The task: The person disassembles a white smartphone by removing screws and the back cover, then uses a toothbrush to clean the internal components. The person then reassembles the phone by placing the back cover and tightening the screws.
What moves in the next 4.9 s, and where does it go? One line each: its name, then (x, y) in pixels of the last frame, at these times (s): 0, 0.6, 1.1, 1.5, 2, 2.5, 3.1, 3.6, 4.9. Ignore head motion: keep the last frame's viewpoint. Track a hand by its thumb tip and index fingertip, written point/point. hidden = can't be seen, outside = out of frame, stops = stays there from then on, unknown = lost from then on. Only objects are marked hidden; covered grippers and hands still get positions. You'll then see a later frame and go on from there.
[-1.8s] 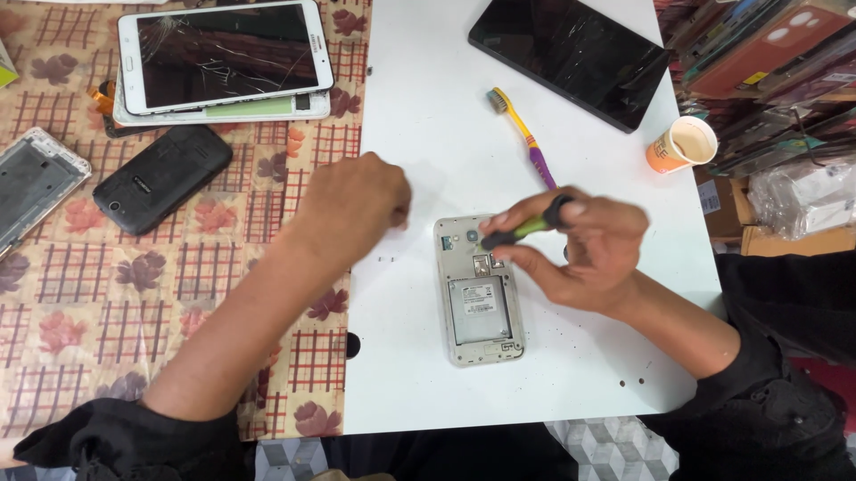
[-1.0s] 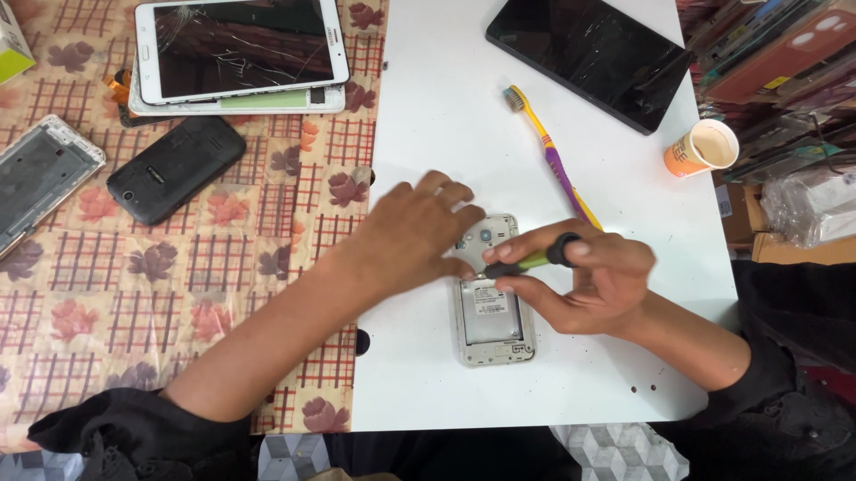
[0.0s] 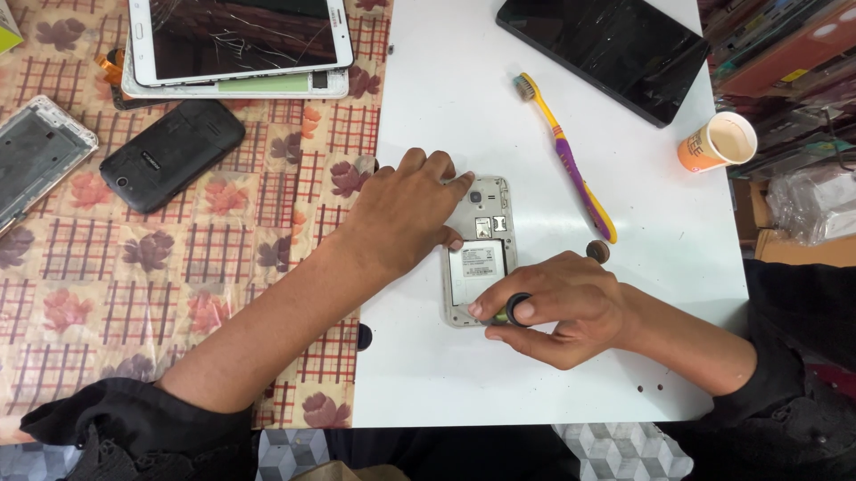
green and black screwdriver: (503, 315) (506, 334) (501, 334) (517, 330) (502, 316) (497, 322) (500, 328) (497, 326) (495, 340)
right hand: (492, 332)/(508, 302) (513, 338)/(518, 343) (507, 351)/(516, 340) (504, 338)/(531, 334) (485, 338)/(515, 308) (480, 341)/(509, 315) (481, 339)/(508, 322) (481, 335)/(499, 320) (491, 351)/(504, 356)

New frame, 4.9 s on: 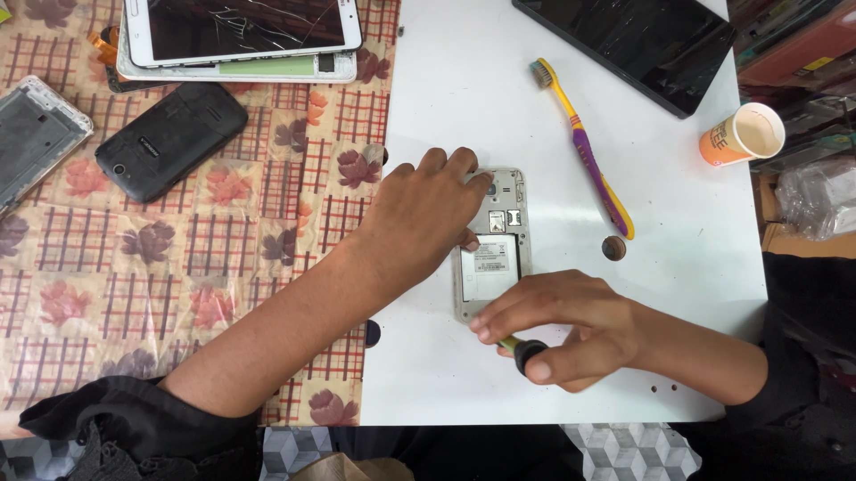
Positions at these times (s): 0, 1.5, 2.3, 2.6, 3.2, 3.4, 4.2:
green and black screwdriver: (511, 345) (555, 195) (551, 204) (548, 203) (544, 205) (561, 232) (516, 319)
left hand: (463, 246)/(474, 183) (490, 311)/(493, 321) (404, 206)/(438, 175) (407, 224)/(432, 210) (397, 295)/(469, 154) (437, 285)/(487, 156) (468, 285)/(493, 177)
right hand: (505, 355)/(522, 365) (538, 213)/(591, 157) (531, 223)/(580, 171) (529, 222)/(578, 170) (527, 224)/(570, 176) (537, 248)/(601, 202) (500, 331)/(524, 315)

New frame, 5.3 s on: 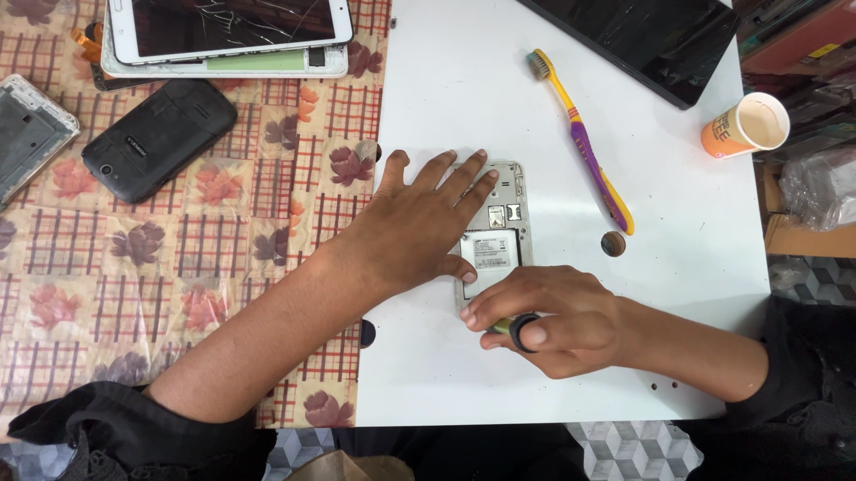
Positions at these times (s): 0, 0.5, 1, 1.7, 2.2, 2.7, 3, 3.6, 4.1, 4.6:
green and black screwdriver: (504, 326) (504, 326) (503, 333) (502, 315) (528, 325) (594, 299) (567, 278) (489, 302) (480, 294) (485, 292)
smartphone body: (491, 240) (490, 241) (490, 241) (491, 241) (490, 243) (491, 245) (491, 245) (488, 245) (487, 235) (495, 208)
white phone back frame: (491, 226) (490, 227) (490, 227) (491, 227) (490, 228) (489, 231) (489, 231) (488, 230) (487, 216) (500, 189)
left hand: (468, 285)/(491, 175) (467, 285)/(489, 176) (467, 285)/(490, 175) (468, 287)/(490, 177) (464, 286)/(493, 180) (477, 298)/(466, 292) (429, 230)/(414, 223) (376, 202)/(382, 208) (416, 221)/(433, 186) (454, 205)/(487, 169)
right hand: (483, 337)/(513, 328) (481, 336)/(516, 324) (494, 327)/(489, 340) (487, 344)/(514, 315) (489, 333)/(520, 319) (671, 298)/(549, 291) (535, 299)/(552, 270) (496, 343)/(498, 296) (492, 316)/(502, 281) (501, 259)/(493, 243)

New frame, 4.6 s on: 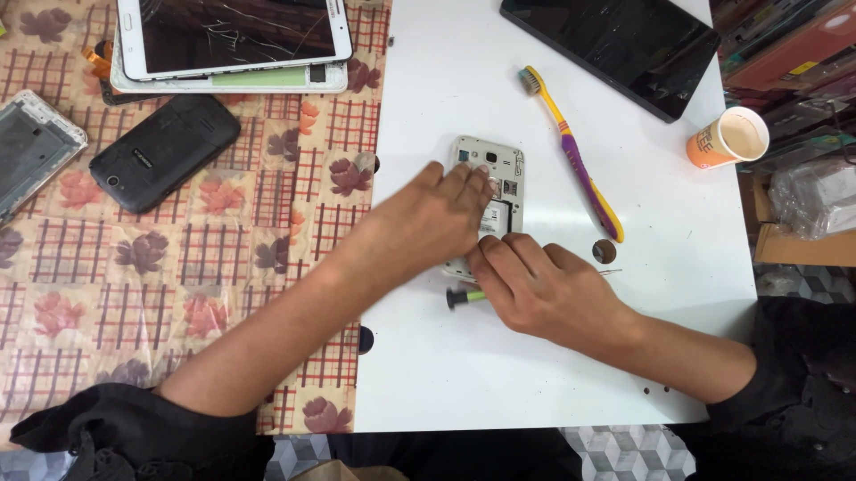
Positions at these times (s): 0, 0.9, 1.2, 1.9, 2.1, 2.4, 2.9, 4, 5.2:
green and black screwdriver: (479, 295) (487, 314) (490, 314) (542, 281) (561, 190) (582, 159) (574, 165) (572, 161) (589, 196)
white phone back frame: (492, 198) (492, 201) (492, 204) (462, 151) (401, 114) (385, 101) stops
yellow and purple toothbrush: (568, 146) (568, 146) (568, 146) (568, 146) (568, 146) (582, 130) (571, 142) (570, 141) (542, 197)
left hand: (449, 213)/(479, 179) (448, 227)/(481, 191) (449, 228)/(482, 192) (417, 145)/(457, 122) (347, 129)/(384, 81) (346, 144)/(376, 80) (466, 263)/(465, 265) (462, 216)/(458, 163) (460, 216)/(457, 117)
right hand: (494, 263)/(487, 248) (487, 287)/(507, 273) (479, 302)/(511, 276) (525, 224)/(540, 209) (568, 180)/(557, 157) (568, 171)/(600, 139) (577, 167)/(589, 149) (582, 165)/(584, 141) (588, 204)/(540, 185)

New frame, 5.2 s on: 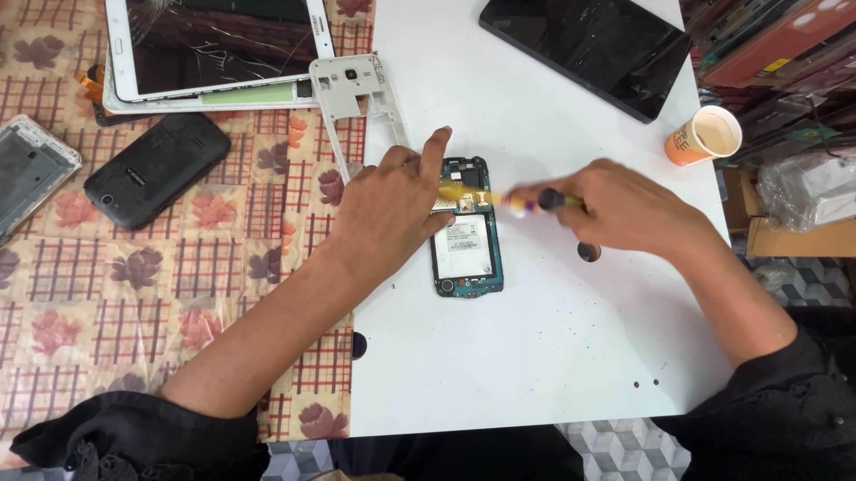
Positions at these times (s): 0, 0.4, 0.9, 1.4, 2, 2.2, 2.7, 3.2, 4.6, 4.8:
green and black screwdriver: (570, 200) (584, 194) (584, 158) (577, 163) (576, 163) (611, 162) (617, 322) (632, 290) (587, 194) (589, 195)
smartphone body: (465, 228) (465, 228) (462, 223) (462, 223) (459, 217) (458, 210) (461, 209) stops
yellow and purple toothbrush: (524, 203) (532, 204) (546, 131) (539, 133) (538, 135) (550, 155) (552, 300) (574, 266) (549, 162) (550, 162)
teal circuit board: (463, 194) (463, 192) (444, 122) (383, 162) (323, 202) stops
left hand: (446, 224)/(439, 130) (446, 220)/(445, 142) (383, 141)/(421, 106) (347, 203)/(354, 203) (450, 276)/(454, 271) (455, 270)/(453, 256) (459, 281)/(449, 263) (456, 277)/(456, 265) (445, 277)/(443, 268) (425, 257)/(440, 258)
right hand: (569, 208)/(523, 192) (574, 204)/(526, 189) (586, 155)/(543, 112) (579, 160)/(541, 119) (579, 161)/(539, 117) (574, 165)/(544, 127) (610, 324)/(547, 291) (632, 297)/(593, 282) (591, 194)/(548, 146) (590, 194)/(549, 147)

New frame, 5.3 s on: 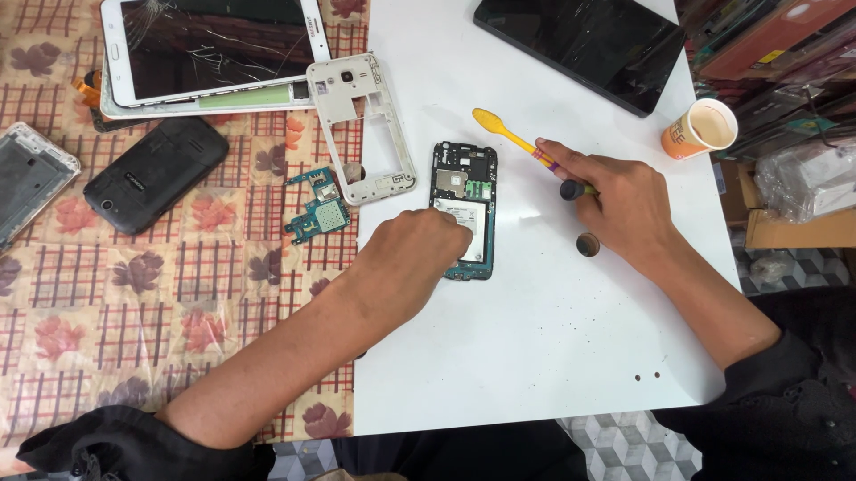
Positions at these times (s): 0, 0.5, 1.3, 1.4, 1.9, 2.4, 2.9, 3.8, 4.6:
smartphone body: (461, 211) (463, 216) (469, 249) (468, 252) stops
teal circuit board: (318, 206) (318, 206) (318, 206) (318, 206) (318, 206) (318, 206) (318, 206) (326, 196) (319, 184)
left hand: (419, 254)/(436, 254) (418, 262)/(432, 263) (458, 293)/(452, 299) (457, 290)/(448, 297) (450, 303)/(458, 303) (462, 303)/(451, 303) (451, 302)/(456, 301) (329, 225)/(287, 192) (317, 220)/(297, 160)

